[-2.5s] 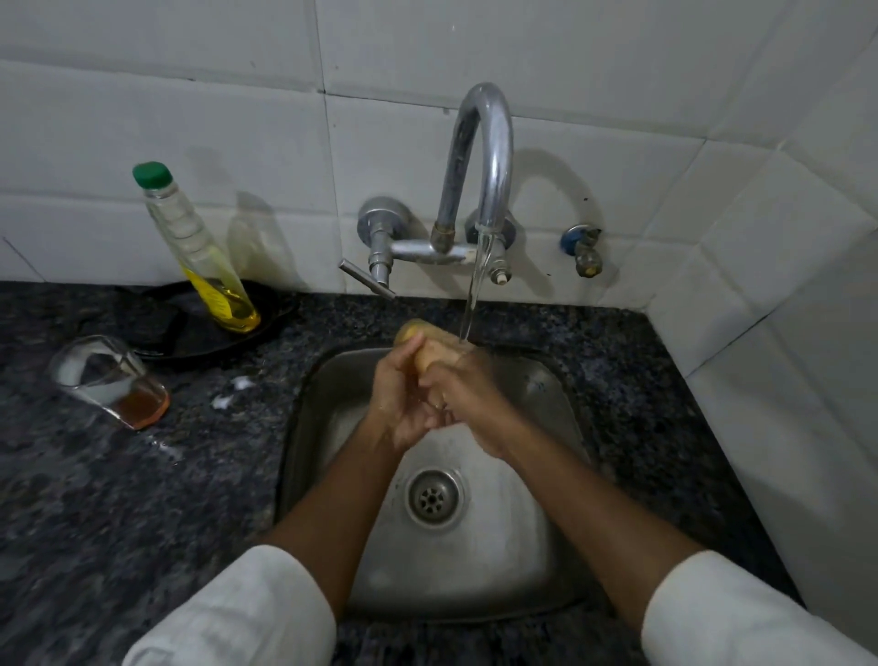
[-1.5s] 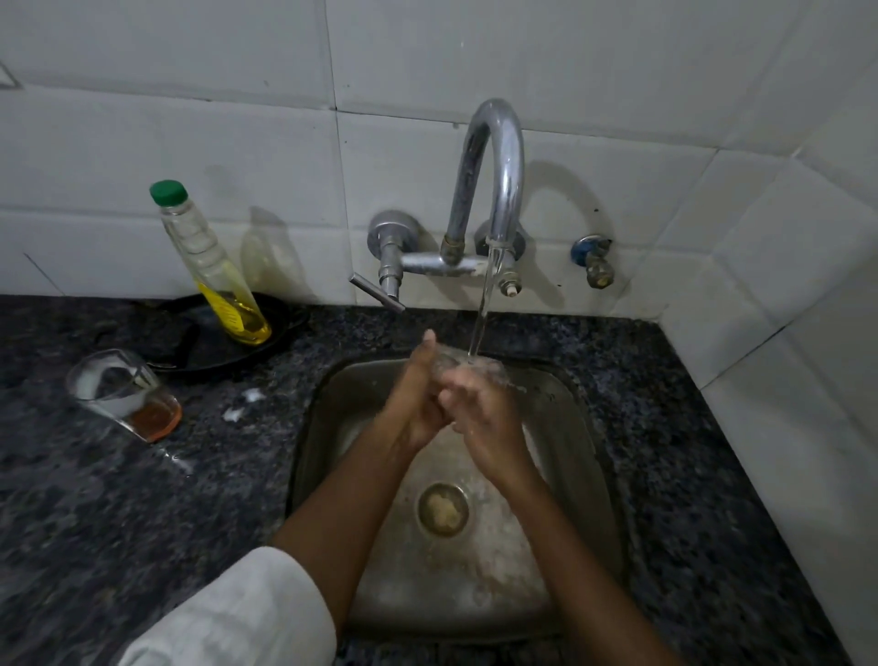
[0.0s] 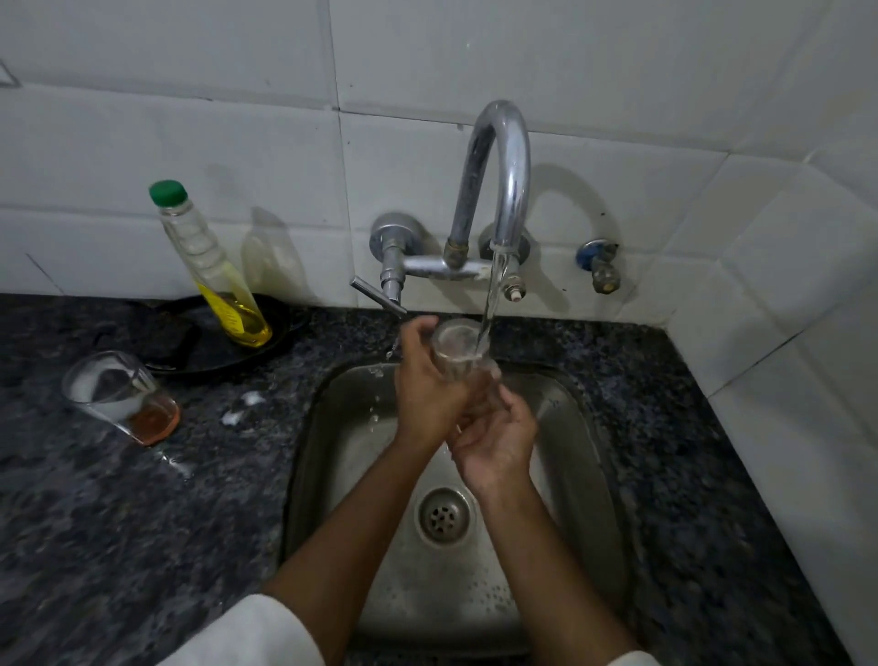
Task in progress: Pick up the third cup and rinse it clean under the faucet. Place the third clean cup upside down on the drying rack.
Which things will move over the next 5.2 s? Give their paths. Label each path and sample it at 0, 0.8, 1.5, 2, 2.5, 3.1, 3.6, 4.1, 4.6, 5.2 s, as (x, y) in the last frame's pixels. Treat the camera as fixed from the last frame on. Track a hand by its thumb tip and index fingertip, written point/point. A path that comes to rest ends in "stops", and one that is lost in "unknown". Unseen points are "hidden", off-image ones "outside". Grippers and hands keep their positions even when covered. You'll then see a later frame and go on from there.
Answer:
clear drinking glass: (464, 360) (468, 395) (467, 382) (465, 386) (440, 383) (318, 400) (352, 459) outside outside outside
left hand: (494, 367)/(443, 324) (488, 415)/(494, 380) (493, 406)/(472, 366) (485, 432)/(462, 371) (465, 407)/(448, 360) (354, 411)/(333, 360) (387, 466)/(376, 402) outside outside outside
right hand: (486, 383)/(464, 369) (482, 365)/(477, 380) (468, 345)/(472, 376) (486, 348)/(473, 366) (476, 384)/(465, 375) (381, 277)/(379, 305) (331, 486)/(355, 416) outside outside outside

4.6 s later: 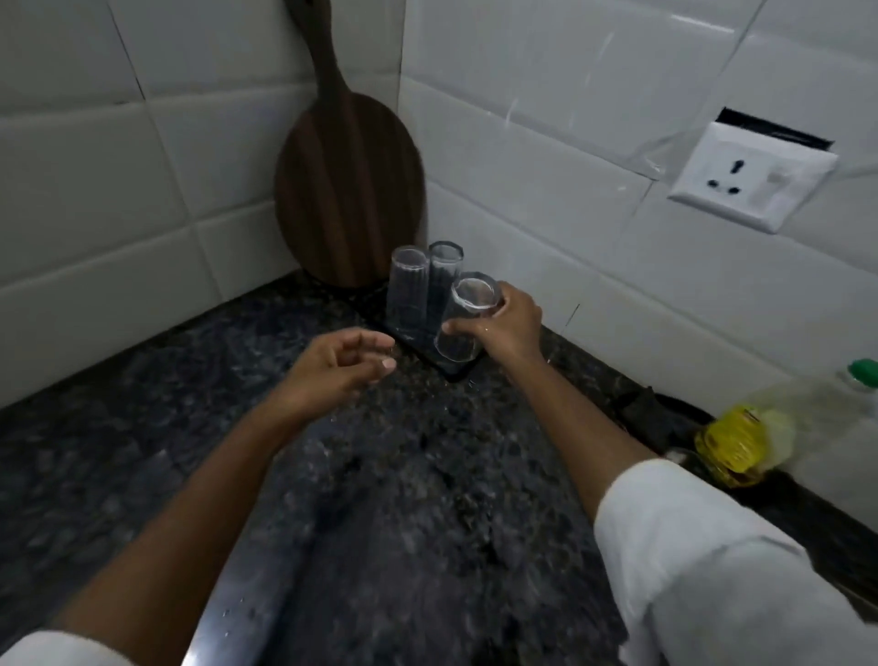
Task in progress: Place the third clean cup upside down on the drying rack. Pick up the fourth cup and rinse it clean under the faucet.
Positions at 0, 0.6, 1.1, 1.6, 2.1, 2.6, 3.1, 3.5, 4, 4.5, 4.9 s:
clear drinking glass: (466, 317) (442, 314) (458, 321) (458, 321) hidden hidden hidden hidden hidden hidden hidden
clear drinking glass: (664, 491) (664, 491) (664, 491) (671, 490) outside outside outside outside outside outside outside
left hand: (395, 360)/(396, 345) (389, 337)/(391, 326) (626, 377)/(634, 364) (668, 426)/(673, 412) outside outside outside outside outside outside outside
right hand: (440, 324)/(475, 291) (419, 319)/(453, 295) (669, 377)/(693, 362) (634, 488)/(678, 475) outside outside outside outside outside outside outside

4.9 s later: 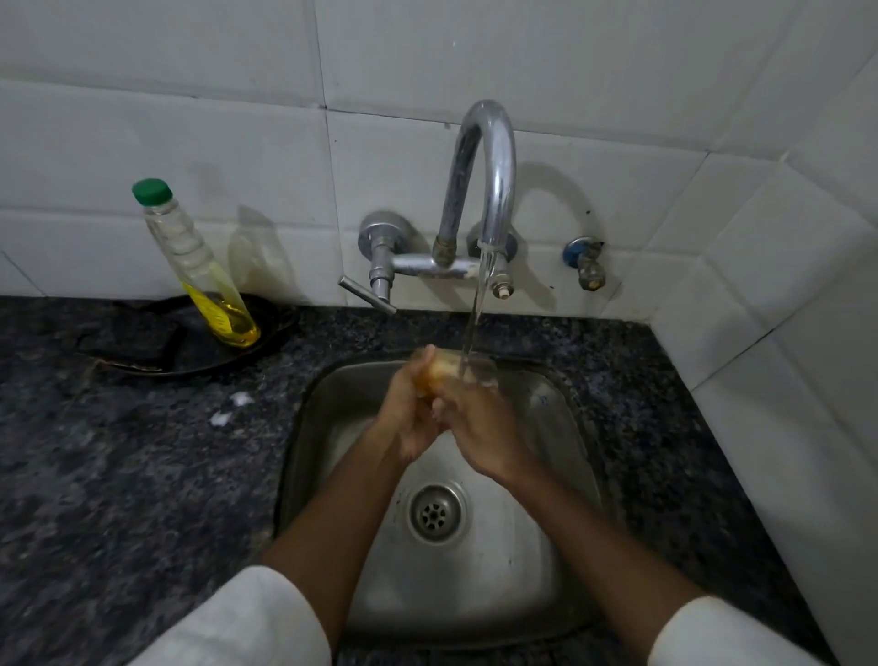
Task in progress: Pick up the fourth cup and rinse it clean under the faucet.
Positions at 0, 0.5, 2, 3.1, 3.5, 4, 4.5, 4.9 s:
clear drinking glass: (458, 373) (464, 373) (449, 386) (438, 403) (459, 429) (439, 402) (465, 384) (467, 394)
left hand: (440, 352)/(467, 367) (491, 403)/(470, 347) (434, 350)/(471, 380) (469, 411)/(466, 388) (489, 427)/(490, 409) (458, 422)/(476, 388) (484, 414)/(460, 376) (480, 434)/(457, 389)
right hand: (436, 399)/(427, 399) (461, 389)/(441, 376) (436, 410)/(435, 411) (438, 352)/(448, 376) (441, 364)/(439, 383) (445, 377)/(451, 398) (470, 357)/(470, 380) (475, 361)/(471, 384)

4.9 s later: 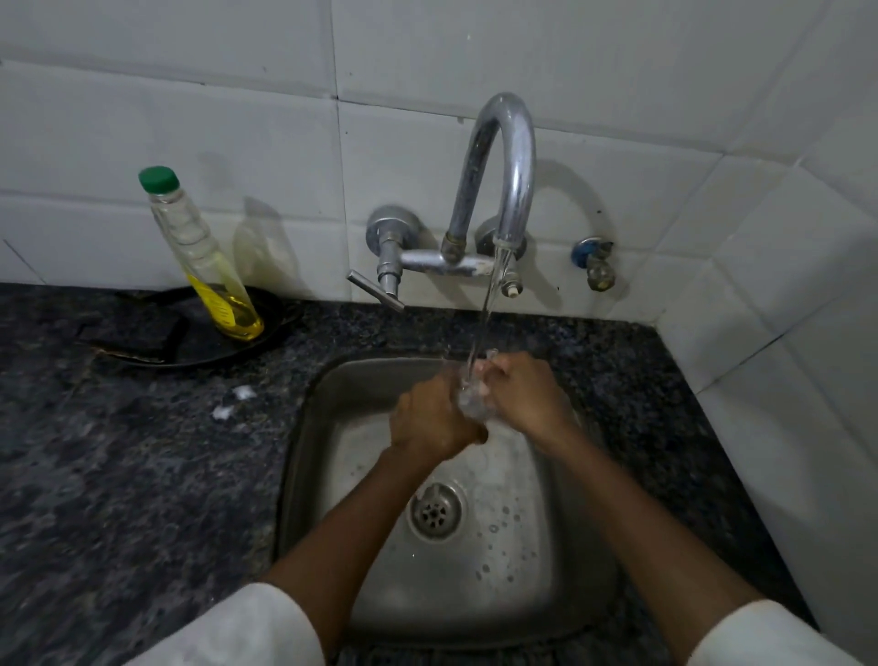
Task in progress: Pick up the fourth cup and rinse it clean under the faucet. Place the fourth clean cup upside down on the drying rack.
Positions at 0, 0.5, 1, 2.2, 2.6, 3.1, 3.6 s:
clear drinking glass: (475, 393) (472, 382) (388, 404) (368, 457) outside outside outside
left hand: (485, 434)/(463, 388) (498, 410)/(476, 345) (417, 411)/(393, 364) (338, 426)/(341, 390) outside outside outside
right hand: (482, 360)/(477, 383) (473, 405)/(471, 404) (435, 346)/(438, 353) (321, 489)/(351, 417) outside outside outside

